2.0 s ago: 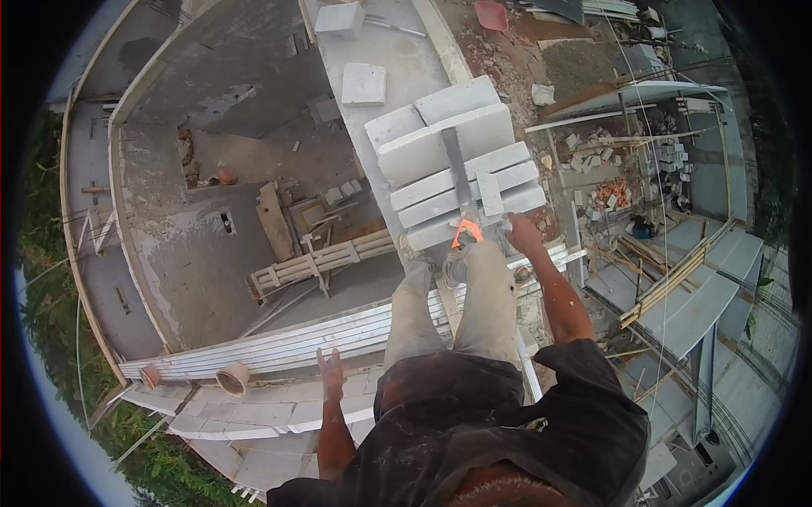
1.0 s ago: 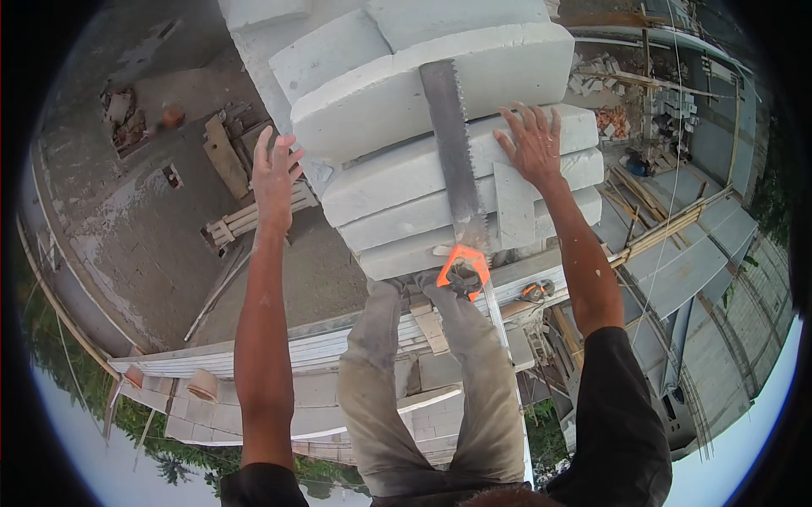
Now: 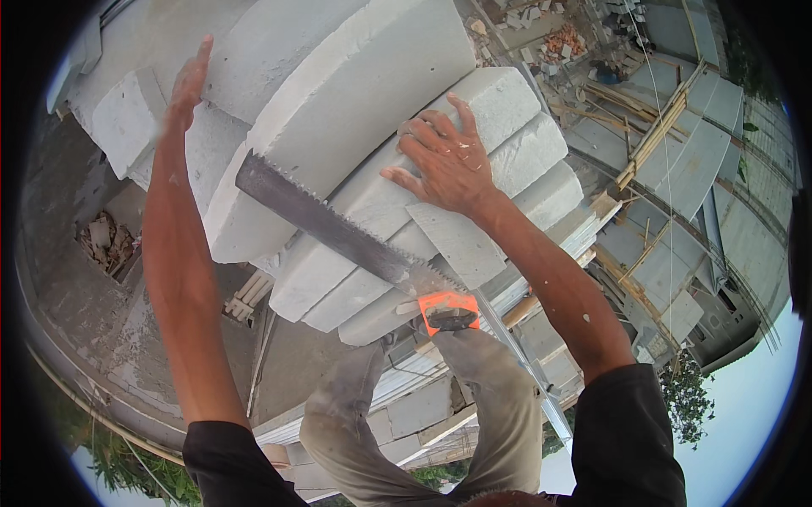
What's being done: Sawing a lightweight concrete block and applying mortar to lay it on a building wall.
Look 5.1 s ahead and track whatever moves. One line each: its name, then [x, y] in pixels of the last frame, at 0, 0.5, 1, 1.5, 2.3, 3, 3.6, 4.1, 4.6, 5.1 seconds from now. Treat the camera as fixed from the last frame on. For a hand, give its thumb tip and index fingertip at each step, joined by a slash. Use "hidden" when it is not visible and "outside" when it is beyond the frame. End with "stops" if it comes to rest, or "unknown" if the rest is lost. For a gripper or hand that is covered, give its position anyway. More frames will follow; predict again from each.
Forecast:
white lightweight concrete block: [277, 48] [283, 41] [306, 29] [311, 29] [206, 465] outside outside outside outside outside
left hand: [207, 38]/[203, 55] [249, 36]/[223, 40] [277, 32]/[245, 43] [270, 69]/[242, 19] [203, 471]/[159, 456] outside outside outside outside outside
right hand: [386, 172]/[409, 148] [388, 168]/[408, 146] [389, 166]/[410, 139] [388, 167]/[403, 133] [455, 369]/[440, 337] outside outside outside outside [566, 455]/[576, 443]

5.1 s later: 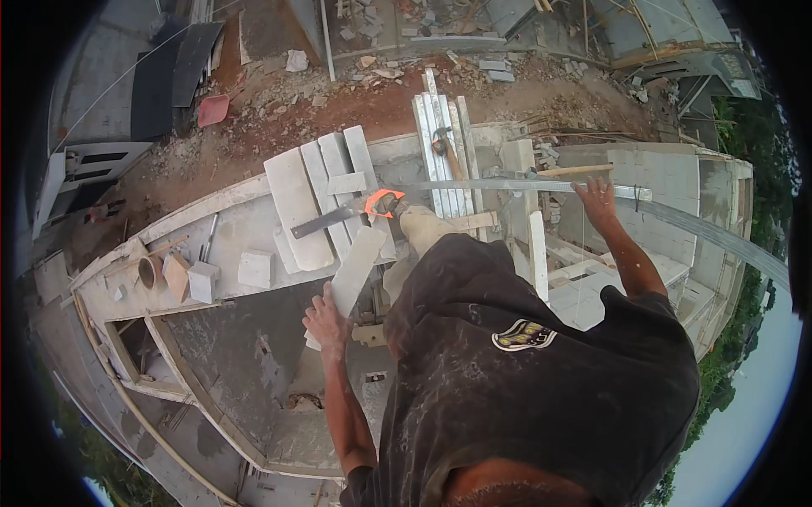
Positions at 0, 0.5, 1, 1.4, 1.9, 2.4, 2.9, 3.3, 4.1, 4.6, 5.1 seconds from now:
white lightweight concrete block: [346, 285] [359, 315] [385, 333] [451, 362] [510, 364] [540, 321] [557, 280] [566, 278] [548, 304] [557, 357] [544, 393]
left hand: [346, 323]/[326, 284] [369, 346]/[335, 322] [408, 357]/[366, 349] [476, 373]/[442, 389] [532, 363]/[508, 386] [562, 308]/[552, 336] [572, 253]/[584, 271] [575, 252]/[590, 265] [565, 277]/[582, 292] [562, 346]/[578, 343] [549, 387]/[563, 383]
right hand: [586, 198]/[577, 181] [593, 188]/[579, 174] [588, 188]/[576, 176] [578, 189]/[569, 178] [567, 172]/[560, 165] [473, 156]/[463, 163] [430, 214]/[417, 214] [404, 309]/[402, 308] [392, 339]/[375, 343] outside outside

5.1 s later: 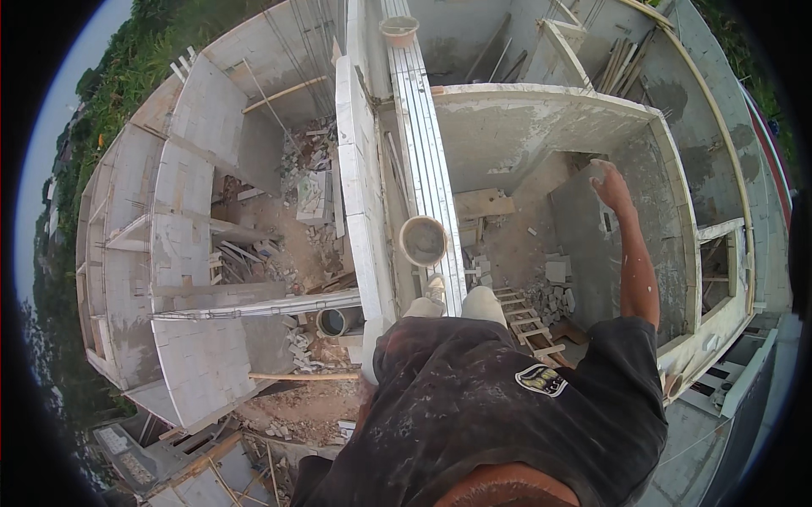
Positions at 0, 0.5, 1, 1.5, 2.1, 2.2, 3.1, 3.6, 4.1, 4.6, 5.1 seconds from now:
white lightweight concrete block: [376, 350] [362, 269] [346, 187] [343, 153] [347, 112] [349, 100] [368, 39] [397, 36] [393, 28] [353, 12] [378, 41]
left hand: [383, 379]/[353, 364] [368, 299]/[333, 283] [347, 214]/[314, 197] [344, 176]/[315, 164] [347, 125]/[321, 123] [349, 115]/[323, 112] [365, 42]/[346, 46] [383, 32]/[389, 46] [374, 30]/[386, 45] [345, 0]/[338, 16] [378, 41]/[360, 34]
right hand: [590, 184]/[592, 162] [574, 163]/[576, 149] [603, 95]/[606, 86] [557, 22]/[555, 11] [515, 28]/[513, 21] [511, 33]/[510, 27] [450, 38]/[461, 46] [417, 24]/[420, 45] [409, 13]/[418, 29] [383, 13]/[387, 27] [389, 36]/[384, 55]

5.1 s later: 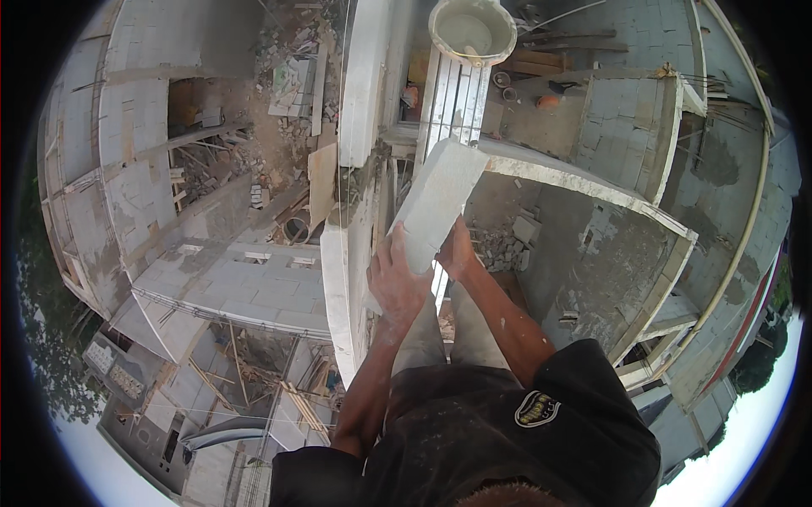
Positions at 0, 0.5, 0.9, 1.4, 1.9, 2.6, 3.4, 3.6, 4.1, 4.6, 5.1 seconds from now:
white lightweight concrete block: [429, 218] [405, 175] [413, 189] [446, 224] [412, 150] [396, 140] [393, 137] [375, 145] [379, 135] [362, 147] [359, 140]
left hand: [428, 263]/[395, 222] [422, 214]/[384, 180] [427, 226]/[386, 198] [435, 275]/[405, 237] [420, 197]/[383, 167] [406, 181]/[372, 150] [402, 176]/[364, 149] [400, 180]/[362, 152] [396, 177]/[354, 152] [381, 177]/[339, 152] [380, 172]/[330, 154]
right hand: [458, 204]/[431, 205] [397, 138]/[431, 124] [423, 176]/[455, 146] [484, 201]/[476, 208] [437, 113]/[421, 112] [421, 91]/[405, 95] [417, 104]/[413, 108] [449, 123]/[452, 112] unknown

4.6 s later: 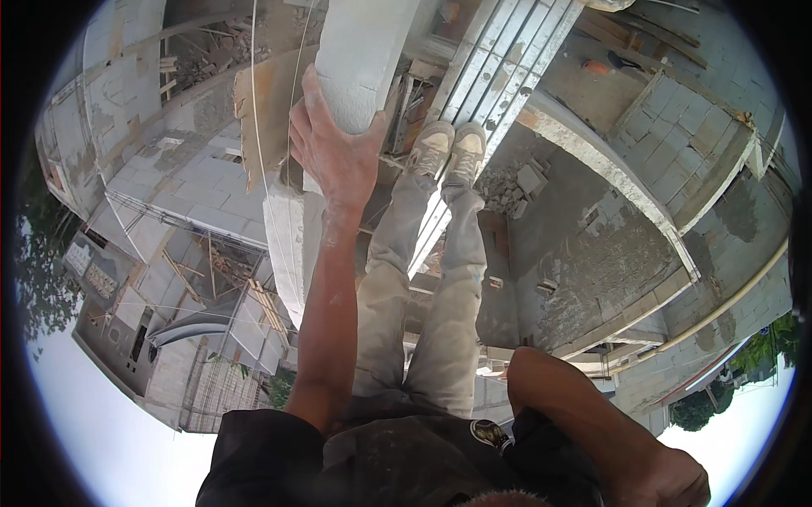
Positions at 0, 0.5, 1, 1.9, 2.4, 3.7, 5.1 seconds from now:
white lightweight concrete block: [355, 63] [352, 50] [351, 49] [349, 46] [349, 45] [373, 62] [435, 255]
small dark pencil: hidden hidden [377, 108] [378, 115] [381, 109] [463, 249] [566, 302]
left hand: [378, 118]/[309, 68] [378, 111]/[294, 69] [370, 113]/[281, 75] [365, 115]/[280, 75] [363, 115]/[277, 76] [384, 140]/[314, 86] [426, 289]/[433, 240]

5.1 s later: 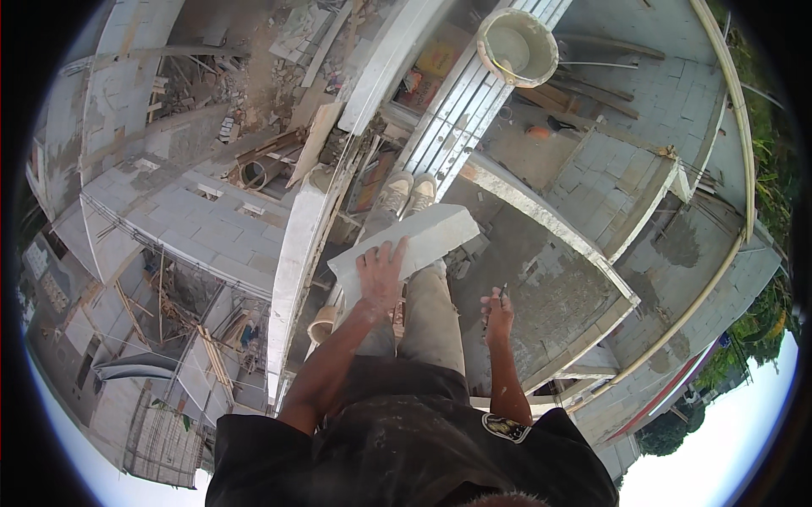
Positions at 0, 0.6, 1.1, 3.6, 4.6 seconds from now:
white lightweight concrete block: [405, 250] [362, 254] [329, 265] [332, 239] [440, 133]
left hand: [396, 278]/[404, 237] [360, 290]/[342, 243] [326, 304]/[304, 265] [314, 283]/[300, 249] [425, 161]/[416, 120]
right hand: [492, 291]/[491, 286] [499, 296]/[497, 291] [513, 290]/[512, 279] unknown

